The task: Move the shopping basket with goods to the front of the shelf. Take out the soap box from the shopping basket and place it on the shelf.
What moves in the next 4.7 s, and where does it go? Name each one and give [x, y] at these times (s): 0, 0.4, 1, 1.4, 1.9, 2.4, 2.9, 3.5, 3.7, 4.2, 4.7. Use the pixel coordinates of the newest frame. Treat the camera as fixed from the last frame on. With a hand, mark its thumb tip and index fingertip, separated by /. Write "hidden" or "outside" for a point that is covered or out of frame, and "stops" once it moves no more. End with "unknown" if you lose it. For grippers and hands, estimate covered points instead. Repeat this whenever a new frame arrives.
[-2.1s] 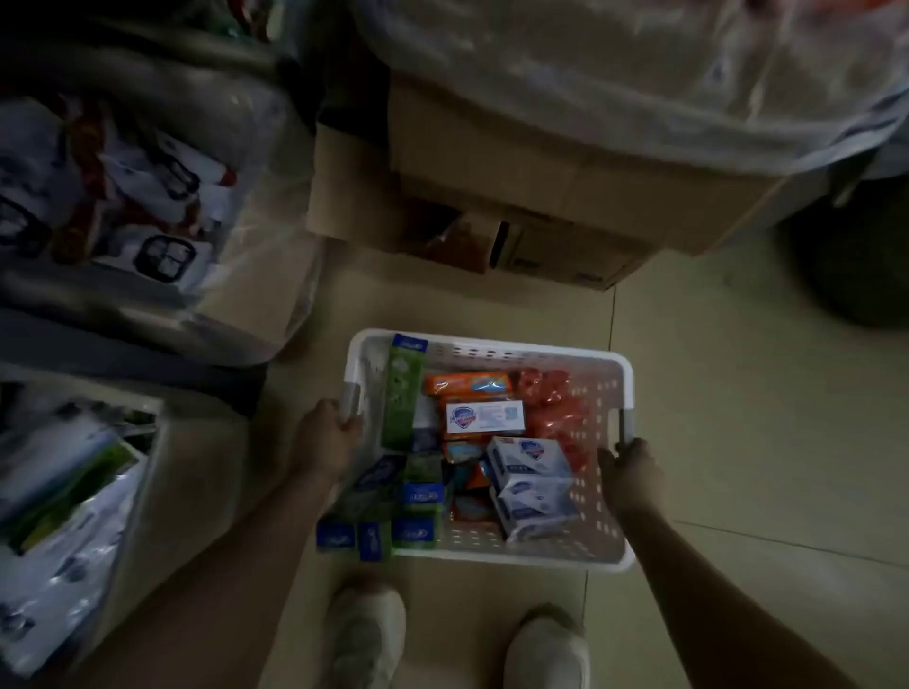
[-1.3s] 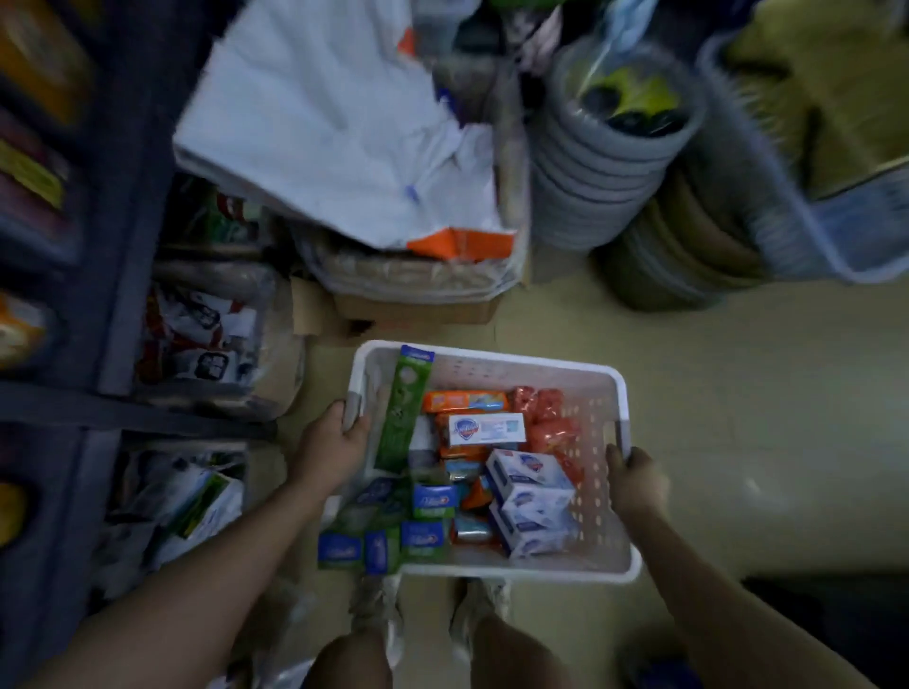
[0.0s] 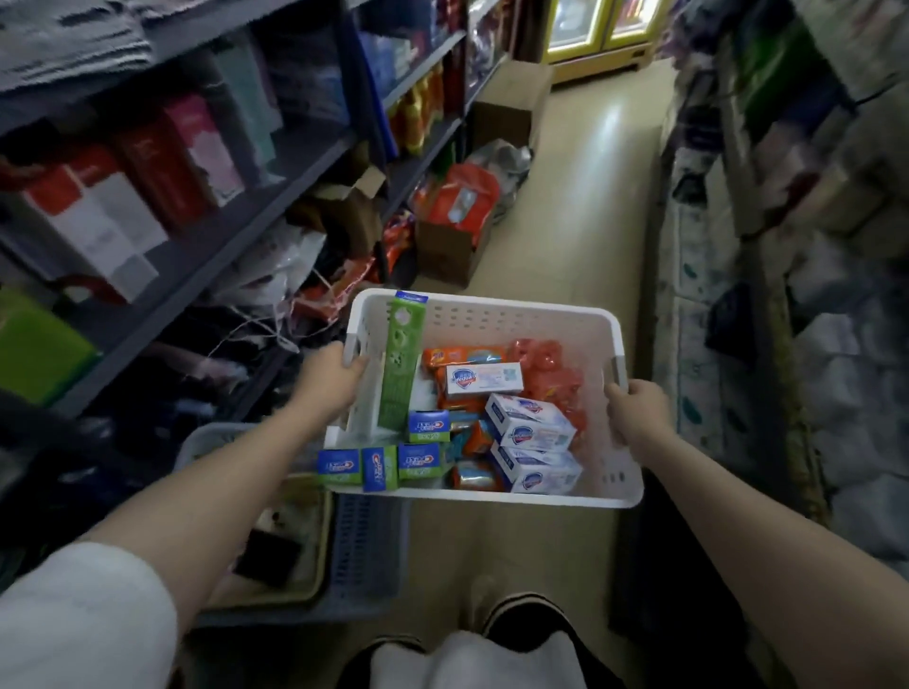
white plastic shopping basket: [486, 399] [532, 250] [544, 143] [556, 88] [558, 49] [542, 34] [533, 41] [524, 61] stops
white Safeguard soap box: [484, 378] [484, 378] [484, 378] [484, 378] [484, 378] [484, 378] [484, 378] [484, 378] [484, 378] [519, 44] [522, 22]
white Safeguard soap box: [530, 422] [530, 422] [530, 422] [530, 422] [530, 422] [530, 422] [530, 422] [530, 422] [530, 422] [533, 41] [544, 7]
left hand: [364, 354]/[363, 369] [450, 214]/[445, 228] [483, 117]/[477, 130] [504, 66]/[499, 78] [515, 38]/[514, 46] [505, 24]/[503, 30] [511, 42]/[511, 42] [510, 59]/[505, 67] [513, 56]/[506, 60] [521, 50]/[511, 50] [523, 29]/[514, 28]
right hand: [607, 380]/[601, 402] [615, 226]/[617, 252] [609, 128]/[606, 136] [610, 76]/[609, 80] [600, 31]/[599, 40] [576, 20]/[576, 26] [546, 26]/[550, 21] [531, 43]/[534, 45] [533, 34]/[528, 36] [539, 52]/[530, 55] [549, 21]/[541, 17]

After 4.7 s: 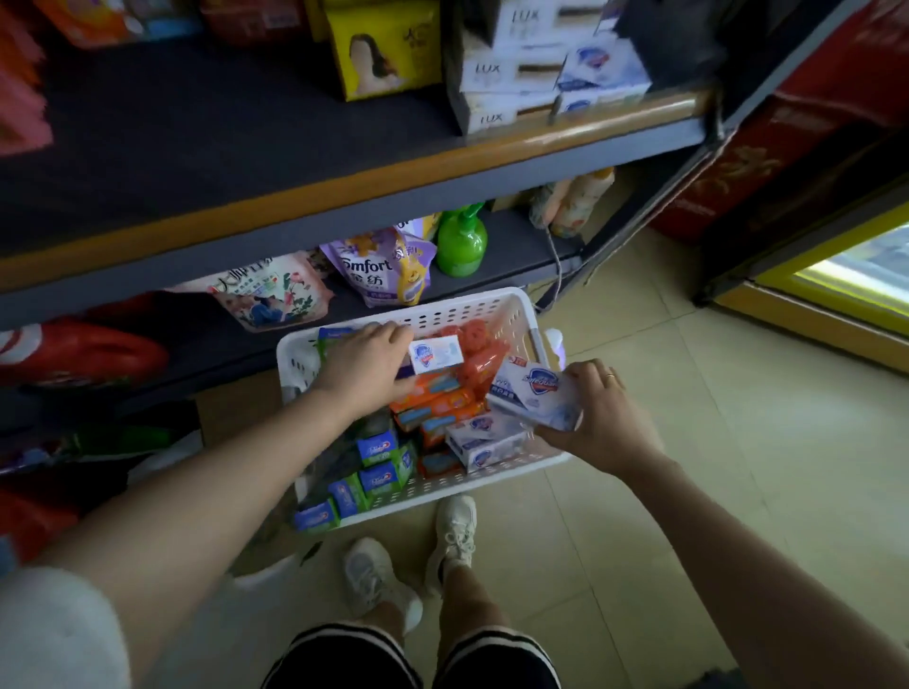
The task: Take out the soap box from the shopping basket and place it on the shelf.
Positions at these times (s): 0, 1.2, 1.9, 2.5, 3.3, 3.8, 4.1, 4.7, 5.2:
white Safeguard soap box: [430, 354] [662, 104] [693, 90] outside outside outside outside outside outside
white Safeguard soap box: [535, 393] [618, 34] [594, 73] stops
white and gold Lux soap box: [547, 17] [547, 17] [547, 17] outside [512, 7] [500, 9] [500, 6] [522, 2] [522, 2]
left hand: [418, 371]/[402, 339] [604, 166]/[540, 156] [590, 150]/[617, 97] [538, 7]/outside [492, 97]/outside [505, 110]/[461, 90] [494, 105]/[455, 103] [478, 85]/[450, 93] [562, 110]/[538, 88]
right hand: [536, 429]/[562, 371] [637, 75]/[636, 11] [661, 157]/[605, 94] [680, 42]/outside [638, 45]/outside [564, 74]/outside [545, 42]/outside [623, 38]/outside [699, 58]/outside

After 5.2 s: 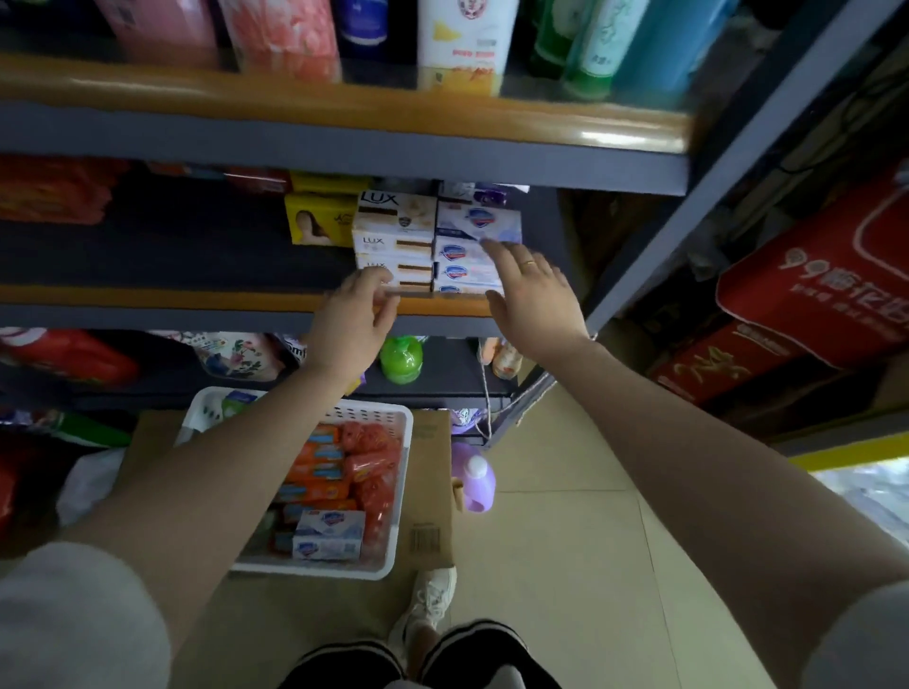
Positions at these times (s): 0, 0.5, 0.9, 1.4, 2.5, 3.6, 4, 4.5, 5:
purple and white Lux soap box: hidden hidden hidden [542, 173] [804, 267] [496, 207] [483, 197] [475, 203] [475, 203]
left hand: [392, 294]/[385, 274] [467, 298]/[468, 271] [569, 253]/[560, 231] [596, 255]/[544, 248] [577, 327]/[559, 322] [453, 261]/[445, 219] [442, 242]/[439, 225] [442, 261]/[434, 236] [455, 260]/[439, 232]
right hand: [494, 286]/[486, 235] [573, 299]/[568, 291] [674, 271]/[654, 278] [539, 195]/[540, 169] [763, 250]/[757, 259] [501, 240]/[513, 189] [506, 202]/[500, 183] [533, 151]/[521, 153] [512, 192]/[519, 143]

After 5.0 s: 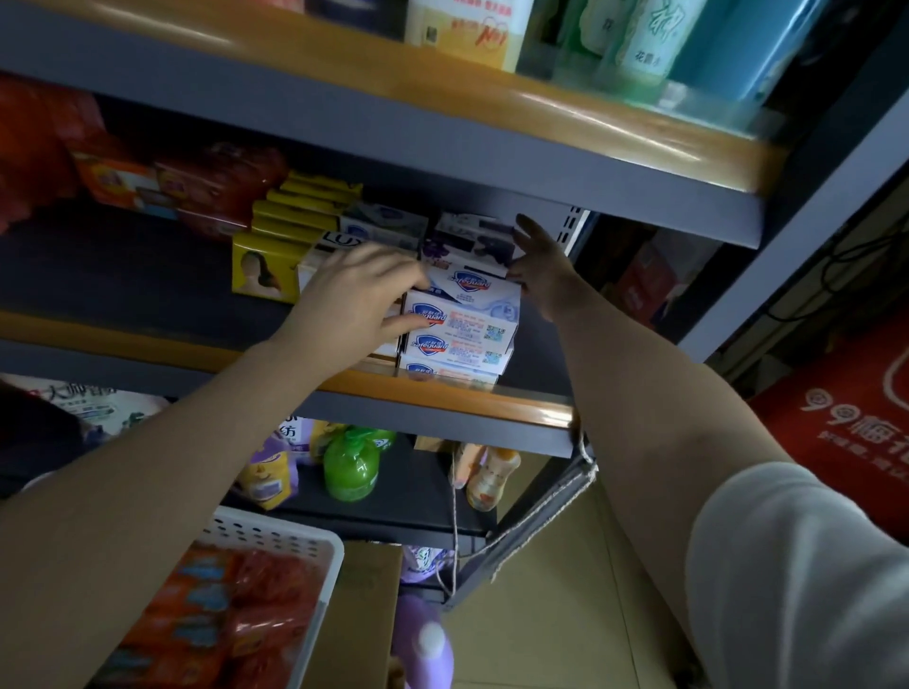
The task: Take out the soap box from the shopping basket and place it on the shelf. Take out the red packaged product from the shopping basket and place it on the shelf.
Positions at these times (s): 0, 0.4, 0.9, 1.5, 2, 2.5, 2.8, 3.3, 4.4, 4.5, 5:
purple and white Lux soap box: hidden [527, 225] [488, 237] [468, 239] stops
red wrapped soap bar: [268, 625] [268, 625] [268, 625] [268, 625] [268, 625] [268, 625] [257, 628] [301, 629] [219, 300] [203, 290] [179, 290]
red wrapped soap bar: hidden hidden hidden hidden [259, 572] [259, 572] [259, 572] [274, 585] [87, 234] [118, 231] [134, 233]
left hand: [431, 324]/[416, 292] [423, 325]/[413, 292] [417, 329]/[409, 296] [358, 340]/[356, 314] [2, 682]/[38, 633] [86, 597]/[108, 575] [180, 586]/[227, 558] [233, 634]/[244, 584] [54, 266]/[95, 218] [85, 257]/[118, 211] [123, 272]/[143, 206]
right hand: [509, 274]/[520, 227] [533, 244]/[552, 223] [508, 246]/[515, 232] [527, 265]/[526, 241] [276, 646]/[267, 639] [257, 633]/[254, 593] [256, 619]/[258, 587] [288, 611]/[296, 608] [170, 300]/[219, 268] [163, 288]/[189, 242] [169, 292]/[153, 254]

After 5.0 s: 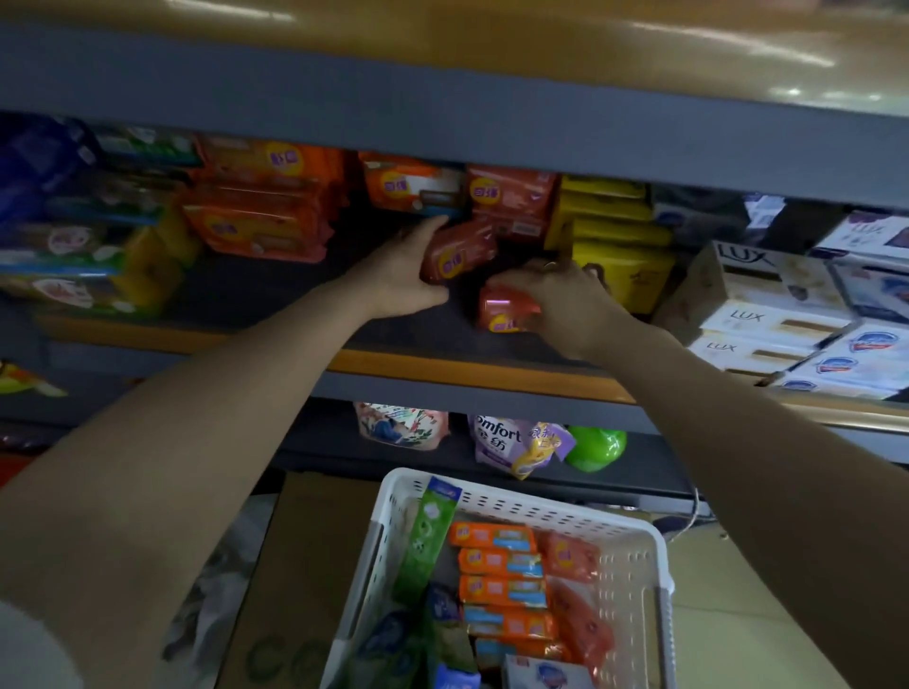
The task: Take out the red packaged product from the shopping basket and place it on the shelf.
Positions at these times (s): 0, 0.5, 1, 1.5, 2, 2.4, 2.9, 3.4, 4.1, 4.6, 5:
red wrapped soap bar: [510, 308] [499, 285] [516, 247] stops
red wrapped soap bar: [459, 251] [498, 236] [509, 231] stops
red wrapped soap bar: [578, 622] [578, 622] [578, 622] [578, 622] [577, 613] [645, 612] [677, 608] [657, 505] [531, 331] [520, 309] [519, 340]
red wrapped soap bar: [570, 555] [570, 555] [570, 555] [570, 555] [570, 555] [575, 562] [578, 567] [535, 528] [481, 274] [517, 273] [506, 280]
left hand: [446, 291]/[445, 215] [474, 251]/[464, 211] [418, 284]/[424, 273] [440, 586]/[469, 571] [518, 575]/[529, 566] [558, 574]/[547, 538] [561, 580]/[551, 545] [499, 589]/[506, 518] [454, 299]/[469, 248] [441, 302]/[491, 258] [469, 452]/[526, 429]
right hand: [516, 316]/[486, 274] [521, 288]/[509, 247] [555, 323]/[562, 309] [587, 626]/[581, 608] [589, 629]/[589, 600] [660, 646]/[655, 599] [686, 610]/[686, 610] [669, 519]/[669, 505] [537, 344]/[544, 308] [535, 318]/[570, 278] [595, 524]/[599, 510]

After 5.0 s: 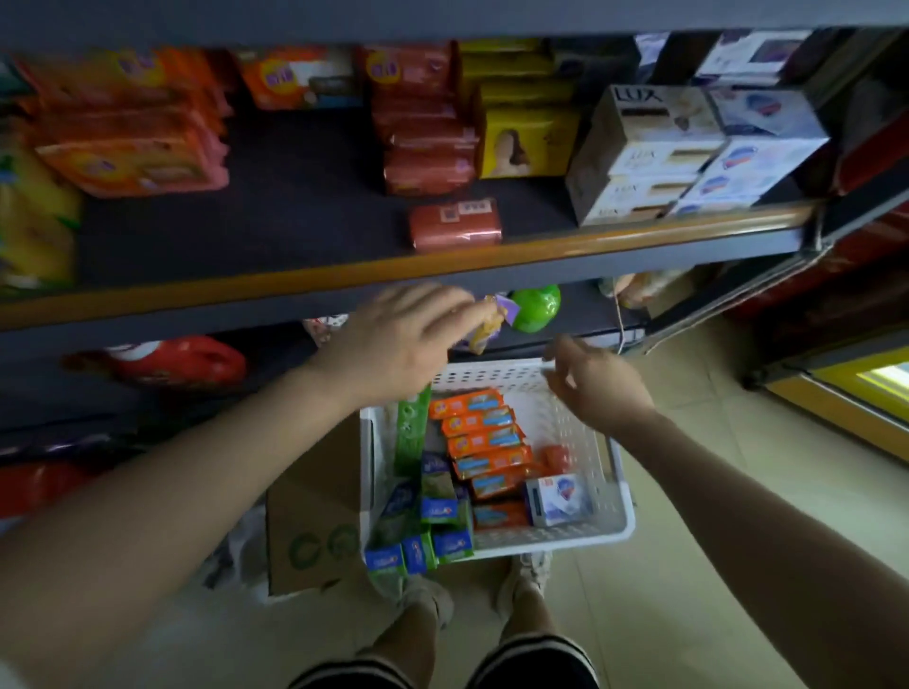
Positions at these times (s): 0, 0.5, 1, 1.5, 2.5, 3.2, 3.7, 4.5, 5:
white Safeguard soap box: [558, 499] [550, 507] [542, 345] [553, 249] [706, 195] [765, 120] [754, 111] [767, 85] hidden
red wrapped soap bar: [454, 224] [454, 224] [462, 221] [448, 219] [434, 208] [434, 208] [434, 208] [434, 208] hidden
left hand: [437, 332]/[479, 300] [469, 417]/[472, 410] [448, 242]/[438, 196] [444, 243]/[432, 194] [660, 216]/[640, 159] [755, 100]/[701, 103] [727, 165]/[700, 166] [525, 442]/[513, 428] [504, 477]/[496, 473]
right hand: [548, 365]/[549, 354] [548, 512]/[523, 479] [533, 330]/[529, 305] [545, 204]/[534, 206] [714, 172]/[734, 161] [842, 59]/[825, 71] [823, 127]/[825, 103] [599, 421]/[583, 414] [551, 465]/[536, 451]

